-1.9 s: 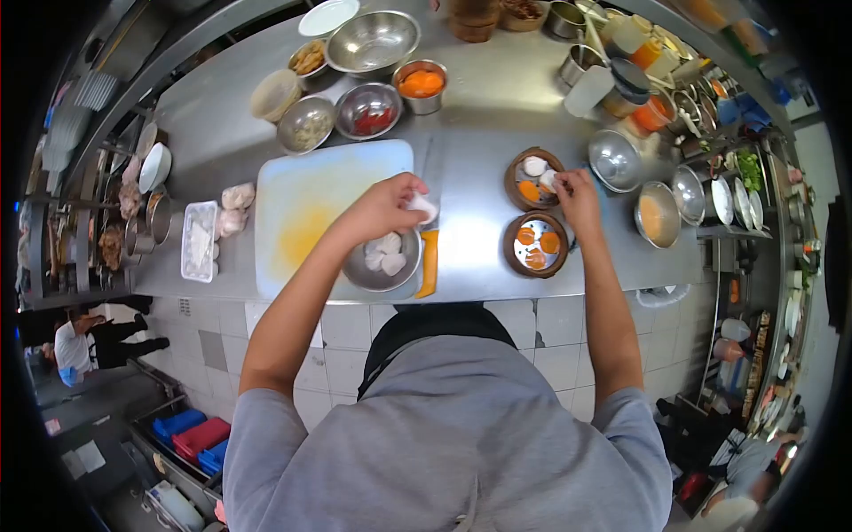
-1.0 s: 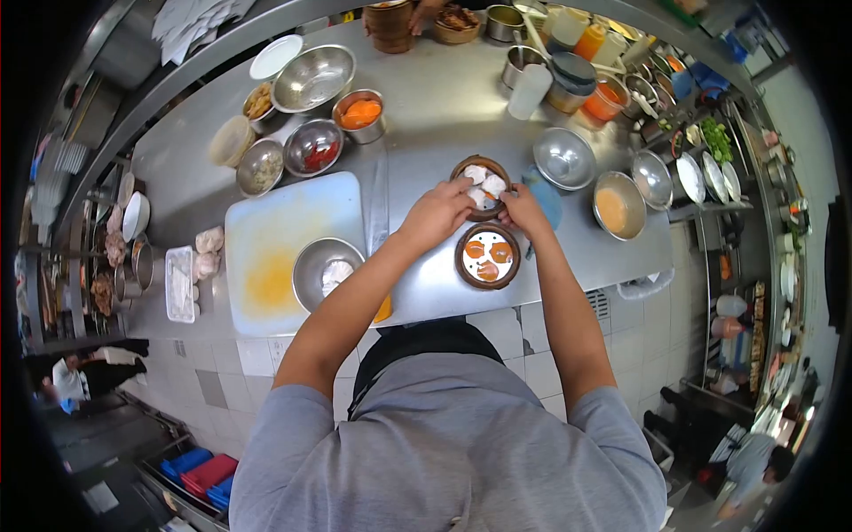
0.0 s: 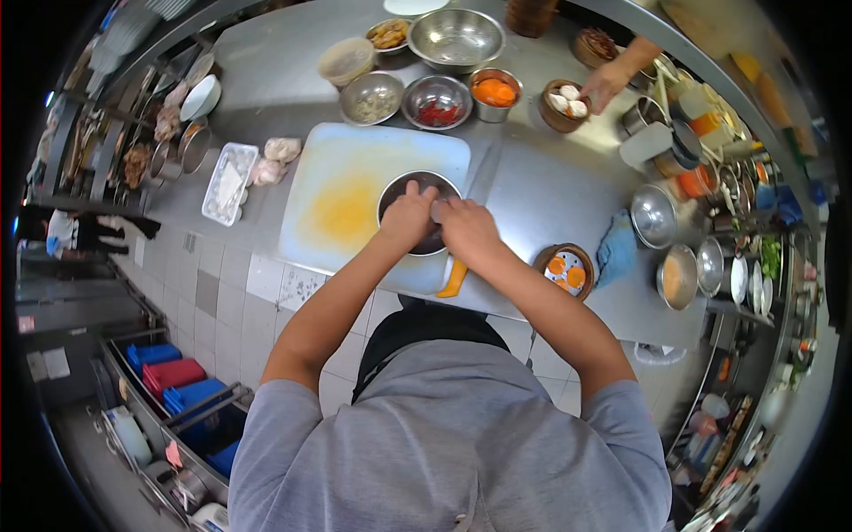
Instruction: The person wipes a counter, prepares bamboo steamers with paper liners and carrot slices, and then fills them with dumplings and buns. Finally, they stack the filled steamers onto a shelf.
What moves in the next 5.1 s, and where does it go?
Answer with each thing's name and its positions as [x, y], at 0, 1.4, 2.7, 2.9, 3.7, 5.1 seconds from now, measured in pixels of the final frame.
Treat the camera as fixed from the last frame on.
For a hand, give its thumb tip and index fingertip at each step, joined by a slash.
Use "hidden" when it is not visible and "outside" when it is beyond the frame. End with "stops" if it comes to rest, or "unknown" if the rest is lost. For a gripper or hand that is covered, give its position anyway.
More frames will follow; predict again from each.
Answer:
small bamboo steamer with carrot slices: [564, 273] [564, 273] [583, 173] [582, 127] [543, 54] hidden
steel dumpling bowl: [419, 213] [410, 199] [410, 199] [410, 199] [418, 201] [660, 210]
white plastic dumpling tray: [230, 184] [230, 184] [230, 184] [230, 184] [223, 184] [386, 197]
round perforated paper liner: hidden hidden hidden hidden [225, 183] [385, 200]
white dumpling: hidden [439, 206] [574, 178] hidden hidden hidden
left hand: [430, 216]/[432, 197] [445, 224]/[452, 198] [467, 277]/[473, 255] [390, 291]/[386, 270] [219, 209]/[225, 215] [346, 199]/[348, 183]
right hand: [445, 222]/[442, 211] [593, 295]/[602, 283] [594, 184]/[596, 182] [595, 137]/[592, 138] [455, 214]/[471, 197] [457, 264]/[484, 228]

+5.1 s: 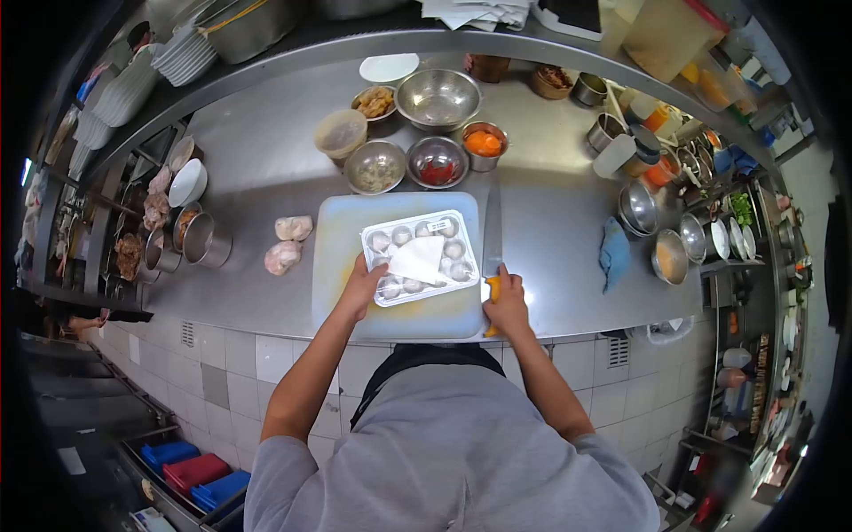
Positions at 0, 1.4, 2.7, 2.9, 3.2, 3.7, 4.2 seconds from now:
white plastic dumpling tray: [419, 257] [414, 251] [425, 278] [428, 293] [431, 303] [430, 298] [426, 298]
knife with orange handle: [493, 270] [503, 245] [494, 279] stops
left hand: [382, 265]/[377, 250] [394, 233]/[373, 220] [399, 280]/[392, 244] [394, 287]/[387, 260] [375, 295]/[367, 285] [379, 304]/[373, 303] [396, 339]/[396, 337]
right hand: [492, 302]/[507, 265] [541, 269]/[516, 244] [453, 272]/[447, 245] [456, 277]/[450, 253] [464, 277]/[468, 267] [466, 285]/[468, 280] [462, 323]/[458, 309]

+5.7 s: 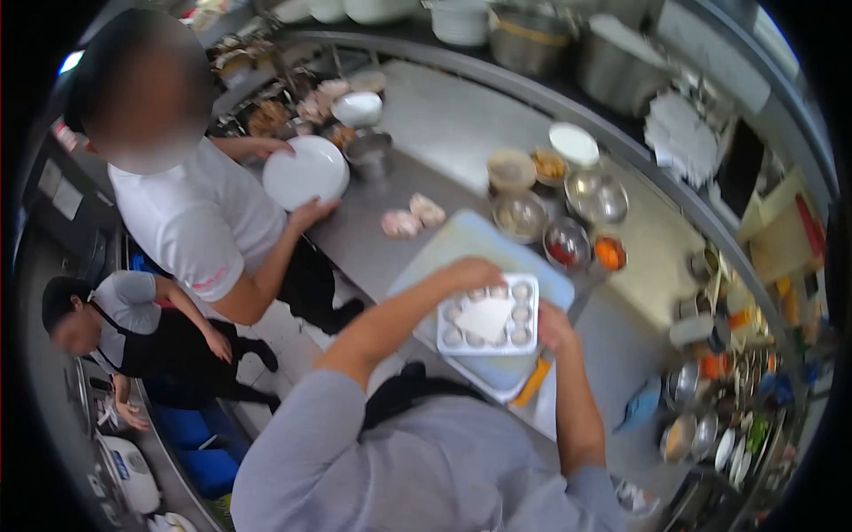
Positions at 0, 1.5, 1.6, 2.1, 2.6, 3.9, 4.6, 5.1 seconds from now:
large bamboo steamer: hidden outside outside outside outside [547, 309] [578, 413] [579, 407]
left hand: [504, 286]/[494, 285] outside outside outside outside [226, 8]/outside [583, 362]/[596, 351] [489, 319]/[492, 295]
right hand: [532, 301]/[520, 298] [548, 202]/[552, 194] [543, 209]/[547, 201] [528, 192]/[531, 189] [308, 17]/outside [527, 321]/[559, 320] [554, 437]/[564, 430] [533, 377]/[540, 363]

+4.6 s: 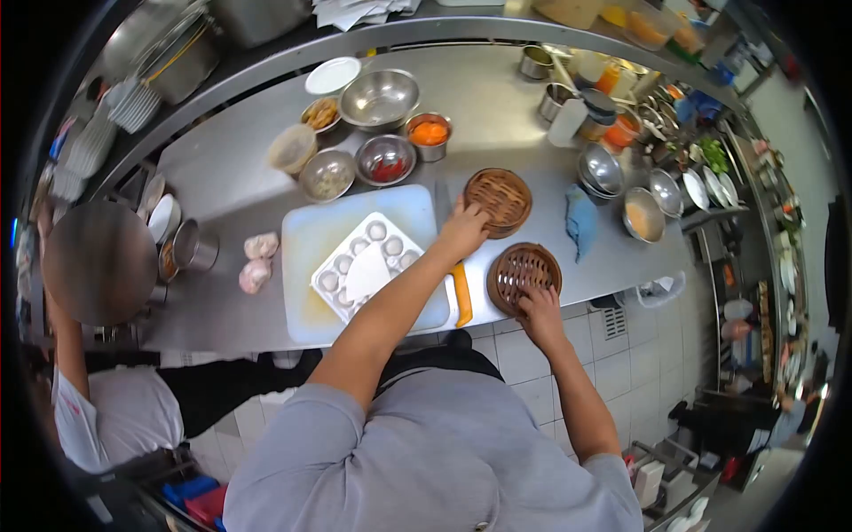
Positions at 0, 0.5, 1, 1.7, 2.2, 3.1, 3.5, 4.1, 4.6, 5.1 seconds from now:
round perforated paper liner: [367, 273] [371, 272] [385, 265] [427, 241] [507, 216] [500, 194] stops
round perforated paper liner: hidden hidden [378, 273] [364, 261] stops
left hand: [484, 237]/[486, 218] [368, 282]/[352, 261] [372, 257]/[375, 254] [329, 269]/[321, 269] [448, 249]/[446, 215] [504, 206]/[497, 178] [502, 218]/[492, 180] [493, 198]/[489, 187] [494, 205]/[493, 178] [494, 200]/[490, 188]
right hand: [521, 318]/[522, 305] [440, 297]/[435, 280] [384, 274]/[388, 260] [458, 249]/[454, 245] [536, 204]/[533, 196] [532, 187]/[535, 173] [511, 208]/[502, 178] [508, 220]/[505, 183] [513, 200]/[504, 184] [504, 184]/[497, 174]

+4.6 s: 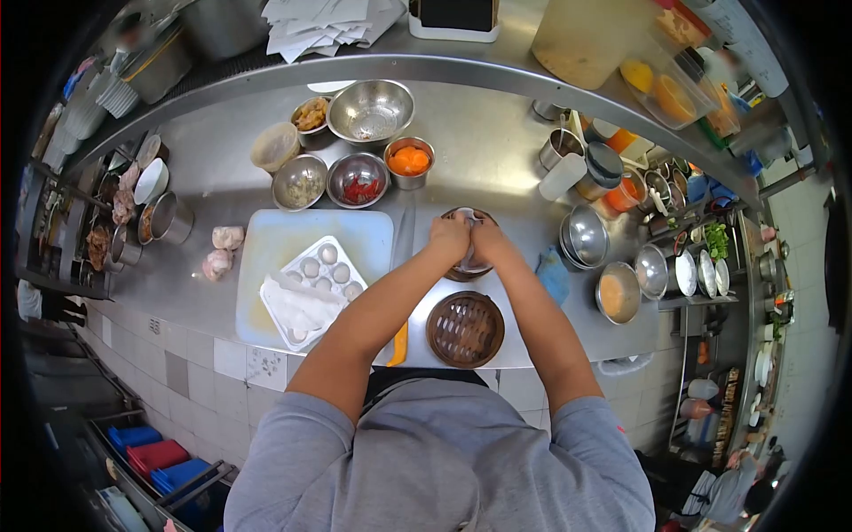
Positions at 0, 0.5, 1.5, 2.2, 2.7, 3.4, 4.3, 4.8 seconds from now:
round perforated paper liner: [301, 303] [301, 303] [301, 303] [301, 303] [307, 286] [454, 327] [474, 325] [467, 323]
left hand: [456, 252]/[463, 223] [458, 247]/[457, 233] [450, 295]/[447, 270] [456, 295]/[457, 264] [285, 277]/[262, 260] [425, 305]/[420, 292] [455, 348]/[464, 319] [461, 336]/[467, 307]
right hand: [478, 251]/[474, 231] [473, 233]/[469, 220] [459, 260]/[452, 229] [482, 272]/[476, 272] [380, 308]/[379, 287] [482, 325]/[492, 311] [475, 356]/[480, 317] [478, 342]/[478, 315]

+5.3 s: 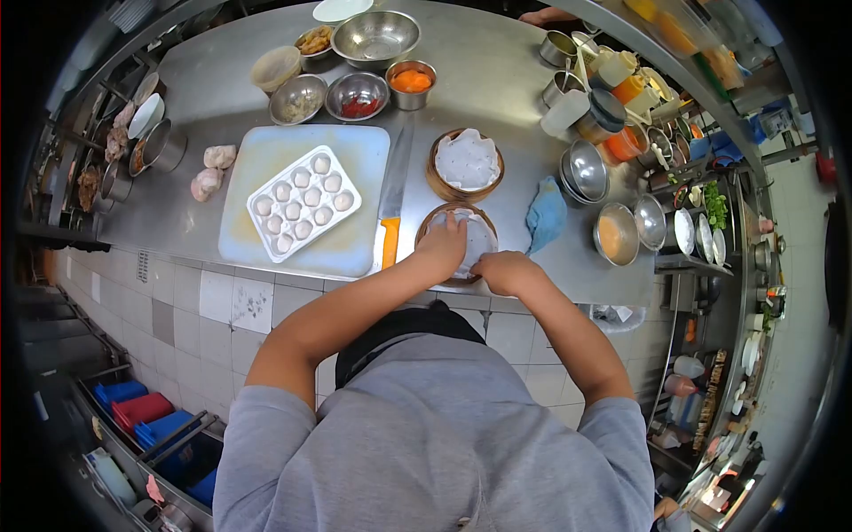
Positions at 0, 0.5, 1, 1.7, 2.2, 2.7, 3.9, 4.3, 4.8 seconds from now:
white plastic dumpling tray: [304, 203] [304, 203] [304, 203] [304, 203] [303, 200] [292, 164] [301, 98] [456, 118] [670, 334]
left hand: [450, 249]/[457, 221] [431, 297]/[439, 271] [426, 299]/[446, 261] [410, 291]/[423, 260] [249, 199]/[264, 205] [222, 182]/[234, 172] [289, 203]/[254, 171] [324, 208]/[316, 169] [369, 204]/[378, 168]
right hand: [493, 276]/[478, 273] [457, 259]/[456, 225] [451, 251]/[438, 226] [448, 260]/[450, 247] [331, 167]/[342, 171] [350, 146]/[353, 143] [349, 95]/[355, 79] [497, 159]/[491, 156] [653, 359]/[656, 361]

